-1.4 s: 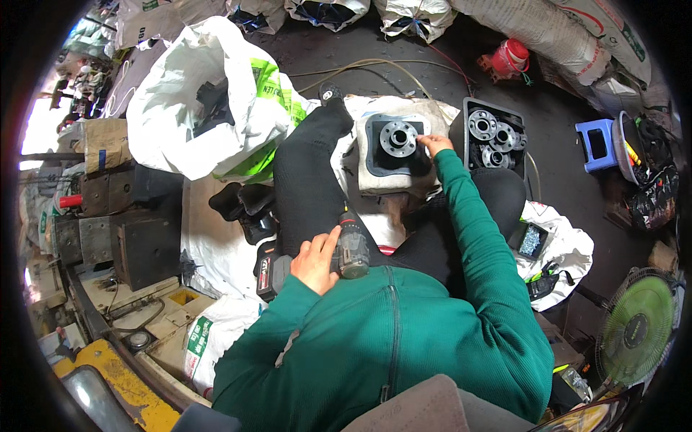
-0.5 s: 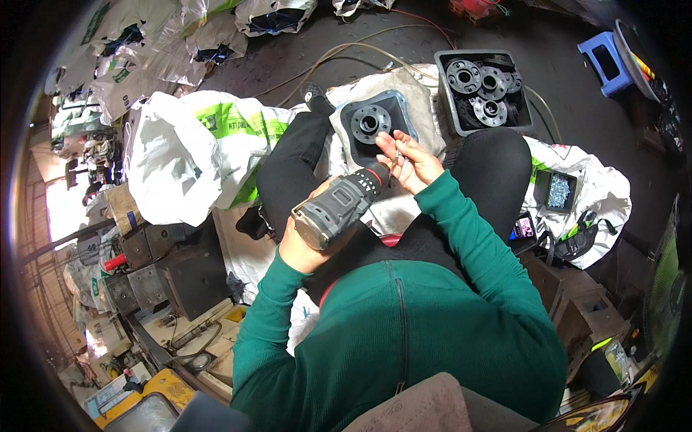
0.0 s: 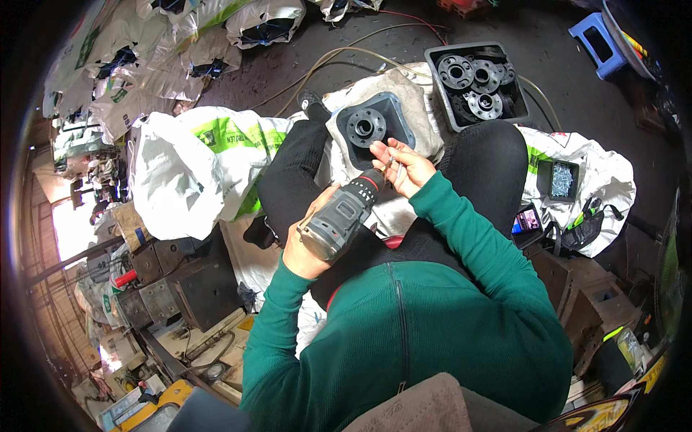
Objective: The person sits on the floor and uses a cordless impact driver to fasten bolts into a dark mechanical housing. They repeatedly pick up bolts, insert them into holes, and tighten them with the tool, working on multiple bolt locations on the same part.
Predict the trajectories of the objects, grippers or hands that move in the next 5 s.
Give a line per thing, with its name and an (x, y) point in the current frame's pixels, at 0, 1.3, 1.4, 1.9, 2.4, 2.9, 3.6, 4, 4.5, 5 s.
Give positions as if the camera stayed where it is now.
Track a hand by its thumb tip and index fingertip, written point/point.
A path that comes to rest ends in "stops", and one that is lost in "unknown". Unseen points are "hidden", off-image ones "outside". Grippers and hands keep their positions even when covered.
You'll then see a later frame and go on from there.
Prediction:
grey cordless driver: (339, 216) (307, 137) (307, 130) (308, 120) (304, 119) (317, 117) (304, 122) (329, 157) (327, 164) (310, 152)
handful of small silver screws: (394, 166) hidden hidden hidden hidden hidden hidden (398, 143) (389, 146) (398, 153)
left hand: (347, 232)/(347, 203) (317, 160)/(310, 141) (316, 153)/(309, 133) (317, 137)/(314, 127) (312, 140)/(311, 126) (321, 139)/(319, 122) (320, 143)/(314, 128) (347, 184)/(335, 160) (343, 191)/(335, 164) (321, 180)/(313, 155)
right hand: (393, 149)/(391, 142) (375, 128)/(380, 135) (376, 123)/(379, 130) (371, 120)/(375, 127) (372, 126)/(375, 132) (374, 128)/(381, 133) (376, 130)/(385, 131) (396, 128)/(390, 119) (387, 128)/(381, 120) (394, 137)/(387, 132)

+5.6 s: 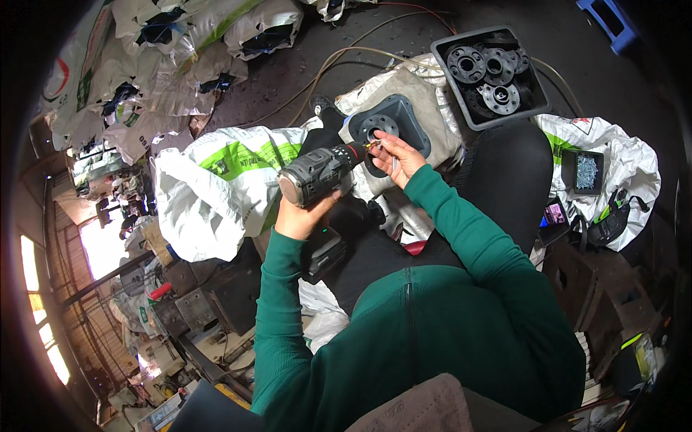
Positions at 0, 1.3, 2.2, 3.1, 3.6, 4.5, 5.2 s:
grey cordless driver: (318, 174) (336, 163) (337, 180) (339, 191) (355, 190) (355, 156) (361, 148)
handful of small silver screws: (394, 162) hidden (416, 144) (403, 152) (403, 146) hidden hidden
left hand: (337, 198)/(323, 174) (344, 184)/(338, 165) (355, 210)/(342, 187) (362, 218)/(346, 188) (367, 206)/(356, 172) (354, 179)/(350, 158) (359, 175)/(355, 155)
right hand: (386, 142)/(378, 136) (392, 134)/(396, 134) (410, 126)/(402, 121) (398, 127)/(390, 121) (404, 132)/(397, 131) (392, 130)/(393, 136) (391, 130)/(395, 136)

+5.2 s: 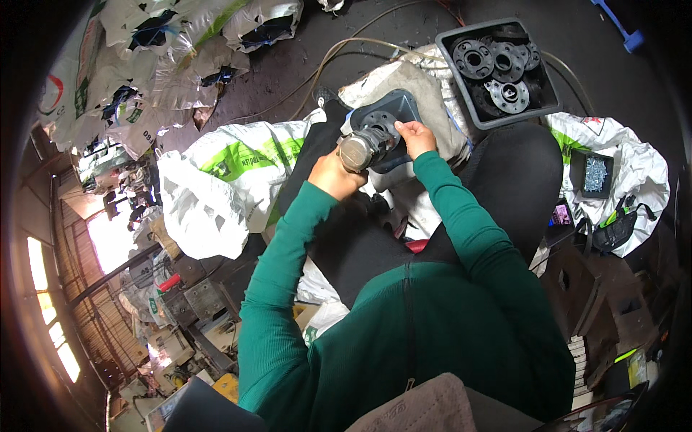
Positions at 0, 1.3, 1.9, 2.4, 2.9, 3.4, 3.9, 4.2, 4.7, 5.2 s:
grey cordless driver: (361, 149) (318, 187) (318, 185) (324, 186) (330, 133) (339, 124) (347, 126) (348, 121) (371, 276) (379, 284)
dark square housing: (388, 129) (388, 129) (388, 129) (388, 129) (388, 129) (388, 129) (388, 129) (390, 130) (357, 130) (294, 279)
left hand: (359, 178)/(356, 156) (339, 219)/(329, 192) (330, 221)/(323, 193) (334, 212)/(328, 182) (340, 163)/(334, 140) (344, 153)/(342, 128) (346, 153)/(344, 131) (352, 150)/(348, 132) (370, 286)/(365, 254) (374, 286)/(372, 272)
right hand: (394, 125)/(399, 132) (397, 137)/(387, 129) (393, 142)/(380, 129) (393, 141)/(381, 131) (400, 124)/(405, 122) (391, 132)/(396, 130) (387, 132)/(392, 133) (390, 128)/(394, 131) (385, 123)/(393, 123) (311, 267)/(302, 257)

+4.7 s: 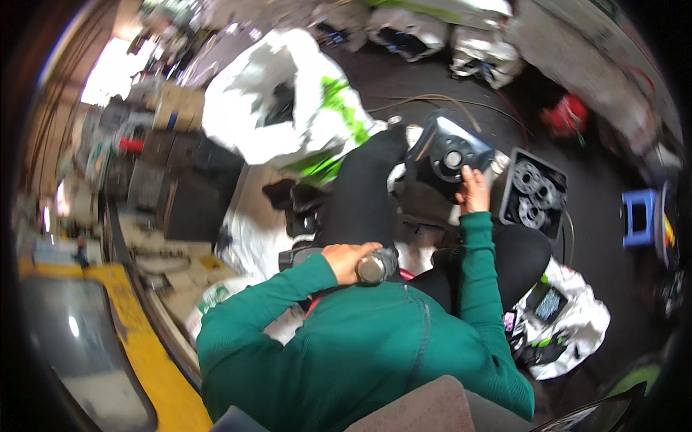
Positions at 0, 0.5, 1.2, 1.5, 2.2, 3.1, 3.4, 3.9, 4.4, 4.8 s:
grey cordless driver: (373, 266) (369, 278) (332, 273) (340, 272) (366, 258) (377, 242) (373, 241) (377, 238) (374, 249) (359, 205)
dark square housing: (451, 157) (286, 224) hidden hidden hidden hidden hidden hidden hidden hidden
dark square housing: hidden hidden (289, 99) (293, 98) (435, 150) (442, 180) stops
round flange with holes: hidden hidden hidden hidden (527, 176) (527, 176) (524, 178) (525, 169) (447, 180) (445, 171)
left hand: (365, 273)/(382, 244) (364, 277)/(371, 264) (317, 112)/(308, 108) (309, 107)/(298, 108) (400, 125)/(398, 127) (361, 249)/(379, 218) (360, 245)/(376, 218) (361, 242)/(379, 219) (361, 259)/(372, 227) (359, 227)/(363, 194)
right hand: (465, 168)/(468, 172) (306, 227)/(303, 213) (332, 267)/(348, 268) (344, 262)/(355, 261) (369, 253)/(376, 241) (515, 191)/(521, 184) (521, 190)/(521, 189) (526, 171)/(527, 184) (457, 179)/(466, 190) (459, 197)/(462, 176)

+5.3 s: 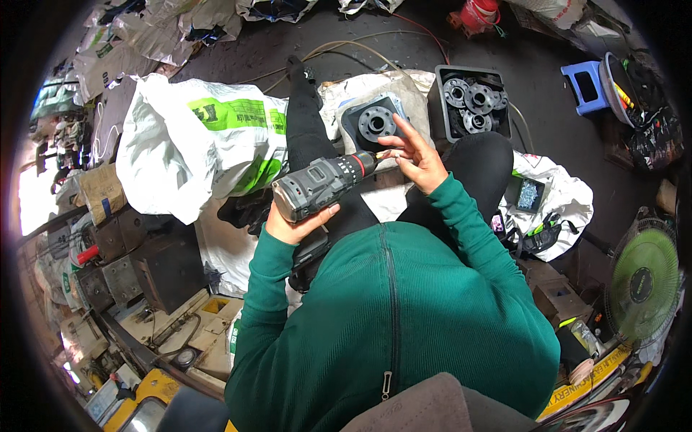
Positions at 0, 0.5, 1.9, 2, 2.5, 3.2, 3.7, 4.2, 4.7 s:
grey cordless driver: (320, 186) (319, 186) (333, 120) (332, 120) (324, 114) (336, 115) (341, 118) (329, 116) (345, 110)
round flange with holes: (376, 123) (376, 123) (368, 129) (367, 129) (363, 124) (370, 126) (371, 129) (360, 127) (366, 126)
left hand: (335, 214)/(323, 186) (332, 214)/(321, 187) (342, 141)/(330, 120) (338, 145)/(327, 122) (334, 134)/(323, 120) (336, 139)/(330, 119) (345, 139)/(338, 121) (342, 132)/(330, 112) (354, 130)/(341, 113)
right hand: (401, 162)/(396, 118) (401, 163)/(383, 119) (381, 124)/(382, 123) (379, 123)/(379, 121) (374, 114)/(374, 115) (379, 117)/(385, 116) (380, 121)/(384, 121) (369, 119)/(377, 117) (373, 118)/(381, 116)

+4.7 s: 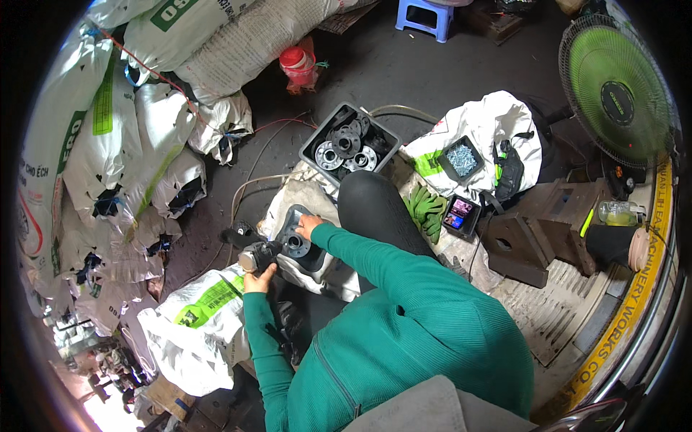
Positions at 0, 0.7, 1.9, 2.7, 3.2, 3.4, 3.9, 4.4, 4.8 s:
grey cordless driver: (259, 256) (302, 330) (299, 324) (297, 330) (297, 324) (298, 323) (300, 324) (272, 321) (268, 330)
handful of small silver screws: hidden hidden hidden hidden (462, 165) (461, 167) (466, 162) (409, 168) (310, 255)
left hand: (274, 265)/(262, 258) (293, 332)/(282, 314) (299, 330)/(285, 319) (304, 334)/(288, 325) (302, 335)/(286, 326) (303, 335)/(286, 327) (309, 337)/(292, 330) (297, 334)/(272, 319) (291, 346)/(266, 330)
right hand: (295, 231)/(301, 223) (463, 168)/(465, 160) (444, 161)/(451, 154) (446, 161)/(452, 155) (464, 156)/(463, 156) (468, 156)/(464, 158) (473, 151)/(470, 152) (406, 157)/(400, 151) (304, 250)/(299, 246)

